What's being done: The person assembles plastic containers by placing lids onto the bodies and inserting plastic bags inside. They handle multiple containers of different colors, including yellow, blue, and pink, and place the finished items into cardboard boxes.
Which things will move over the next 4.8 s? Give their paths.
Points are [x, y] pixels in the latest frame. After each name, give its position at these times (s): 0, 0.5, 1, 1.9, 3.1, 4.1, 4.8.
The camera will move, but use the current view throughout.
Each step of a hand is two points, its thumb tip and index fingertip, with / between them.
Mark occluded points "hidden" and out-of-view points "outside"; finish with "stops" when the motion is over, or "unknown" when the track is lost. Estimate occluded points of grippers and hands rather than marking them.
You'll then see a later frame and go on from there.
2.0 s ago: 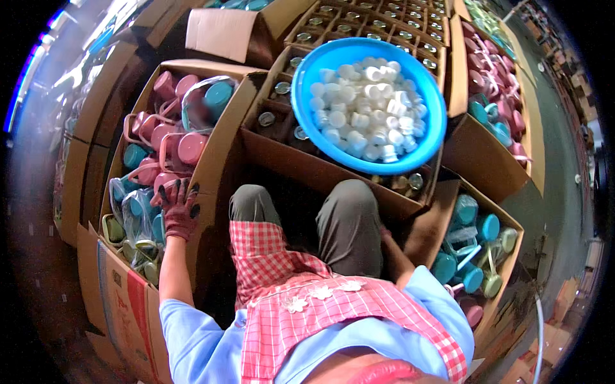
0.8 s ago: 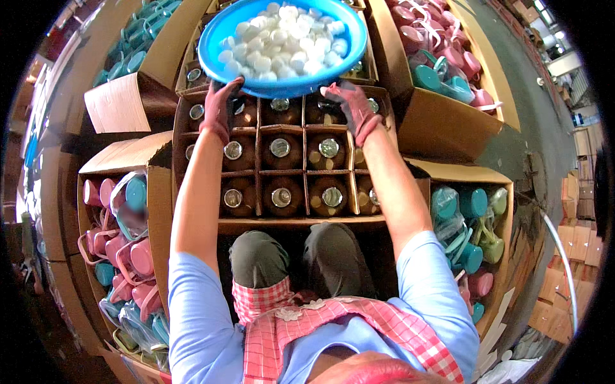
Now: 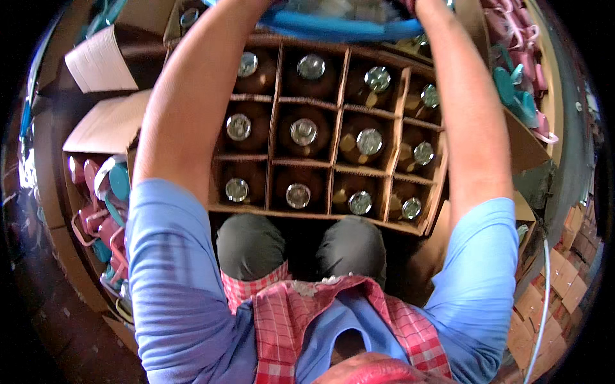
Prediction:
white plastic cap: hidden hidden hidden [423, 199] [401, 192] [420, 202] [420, 202]
white plastic cap: hidden hidden hidden [281, 193] [281, 193] [295, 191] [297, 191]
left hand: outside outside outside [196, 173]/[172, 149] [205, 163]/[192, 144] [241, 184]/[230, 168] [275, 172]/[261, 162]
right hand: outside outside outside [418, 192]/[433, 183] [401, 185]/[407, 170] [298, 199]/[295, 165] [294, 179]/[294, 158]

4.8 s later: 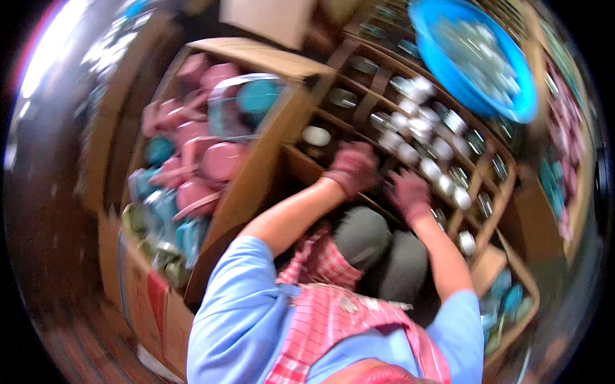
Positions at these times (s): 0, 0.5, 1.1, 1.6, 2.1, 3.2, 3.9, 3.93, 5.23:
left hand: [376, 175]/[367, 163] [376, 161]/[371, 150] [377, 160]/[371, 146] [377, 158]/[371, 146] [378, 158]/[371, 146] [376, 162]/[371, 146] [406, 166]/[406, 143] [405, 169]/[407, 144] [348, 110]/[343, 84]
right hand: [385, 189]/[391, 174] [441, 156]/[439, 144] [444, 165]/[454, 155] [436, 184]/[449, 176] [435, 184]/[445, 176] [432, 163]/[441, 157] [432, 161]/[441, 145] [429, 160]/[438, 144] [426, 213]/[431, 203]

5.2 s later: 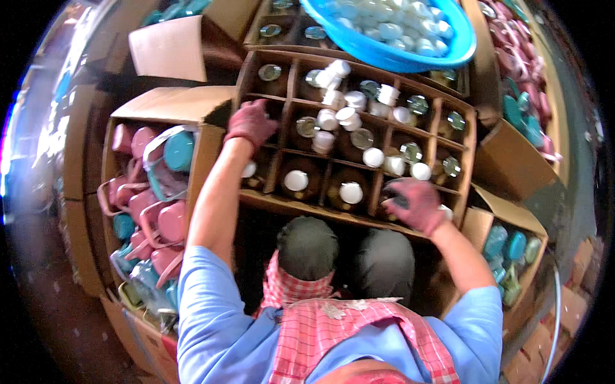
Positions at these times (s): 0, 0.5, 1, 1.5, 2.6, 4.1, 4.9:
white plastic cap: [388, 95] [391, 93] [428, 107] [460, 121] stops
white plastic cap: [403, 115] [403, 115] [403, 115] [403, 115] [424, 80] [410, 97] [420, 104]
left hand: [276, 125]/[263, 101] [311, 86]/[312, 65] [286, 62]/[273, 56] [320, 90]/[318, 64] [358, 87]/[351, 55] [377, 103]/[370, 80] [328, 77]/[338, 61]
right hand: [388, 204]/[392, 190] [386, 114]/[383, 96] [443, 115]/[452, 109] [427, 116]/[437, 103] [418, 82]/[429, 77] [407, 111]/[418, 89] [424, 141]/[435, 126]

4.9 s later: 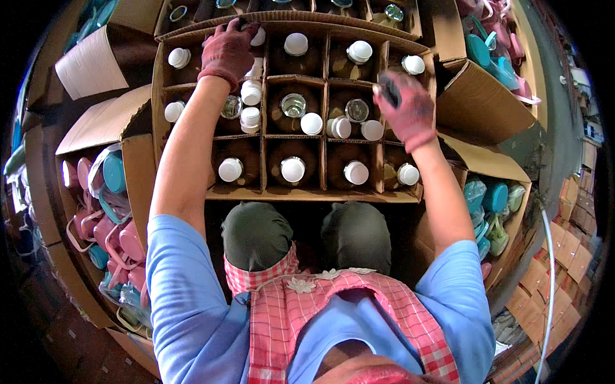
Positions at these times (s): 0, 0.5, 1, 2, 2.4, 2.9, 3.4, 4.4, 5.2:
white plastic cap: hidden [393, 121] [410, 116] [410, 118] stops
white plastic cap: [257, 36] [260, 41] [221, 14] [224, 2] stops
white plastic cap: [372, 130] hidden hidden hidden hidden [356, 109] stops
white plastic cap: [251, 92] [251, 92] [251, 92] [251, 92] [251, 92] [251, 92] [251, 92] [255, 91] [302, 44]
left hand: [247, 46]/[254, 24] [255, 52]/[261, 32] [231, 22]/outside [258, 82]/[254, 59] [325, 139]/[329, 113] [324, 137]/[322, 112] [306, 103]/[309, 82] [259, 132]/[251, 112] [260, 125]/[248, 115]
right hand: [372, 94]/[384, 74] [389, 132]/[403, 107] [400, 120]/[414, 99] [398, 117]/[411, 96] [340, 135]/[342, 107] [353, 113]/[364, 94] [341, 120]/[348, 90] [268, 93]/[257, 78] [247, 101]/[250, 92]

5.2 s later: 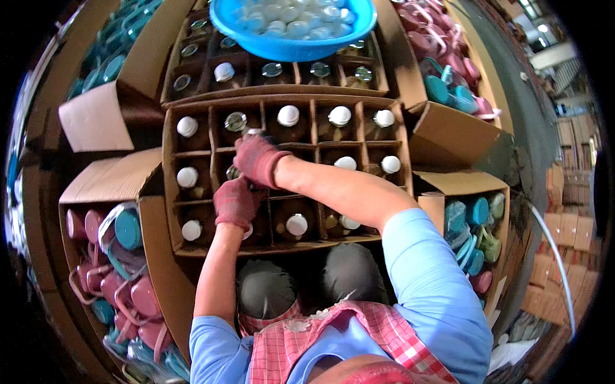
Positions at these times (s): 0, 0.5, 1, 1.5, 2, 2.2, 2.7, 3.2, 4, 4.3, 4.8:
white plastic cap: [293, 114] [316, 88] [370, 81] [367, 77] [364, 72] stops
left hand: [262, 188]/[250, 180] [258, 190]/[255, 175] [234, 177]/[232, 158] [252, 180]/[236, 164] [253, 170]/[240, 153] [253, 167]/[239, 149] [293, 261]/[294, 237] [295, 244]/[293, 222] [285, 242]/[285, 221] [276, 231]/[275, 209] [301, 255]/[288, 240]
right hand: [248, 167]/[250, 159] [309, 98]/[323, 80] [365, 85]/[376, 77] [346, 74]/[358, 68] [358, 78]/[370, 65] [360, 150]/[361, 131] [334, 302]/[341, 291] [374, 318]/[390, 310] outside unknown

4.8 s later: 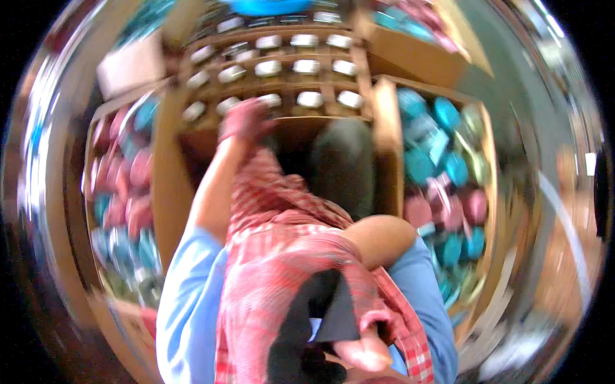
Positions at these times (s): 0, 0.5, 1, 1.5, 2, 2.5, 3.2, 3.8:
left hand: [271, 121]/[263, 111] [265, 116]/[258, 106] [252, 120]/[246, 103] [251, 114]/[246, 99] [285, 115]/[281, 100] [277, 120]/[273, 102] [273, 120]/[270, 104] [262, 121]/[260, 102]
right hand: [354, 368]/[263, 374] [201, 274]/[168, 268] [219, 253]/[175, 256] [278, 263]/[229, 265] [377, 320]/[319, 326] [468, 369]/outside [268, 159]/[241, 153] [315, 170]/[295, 169]

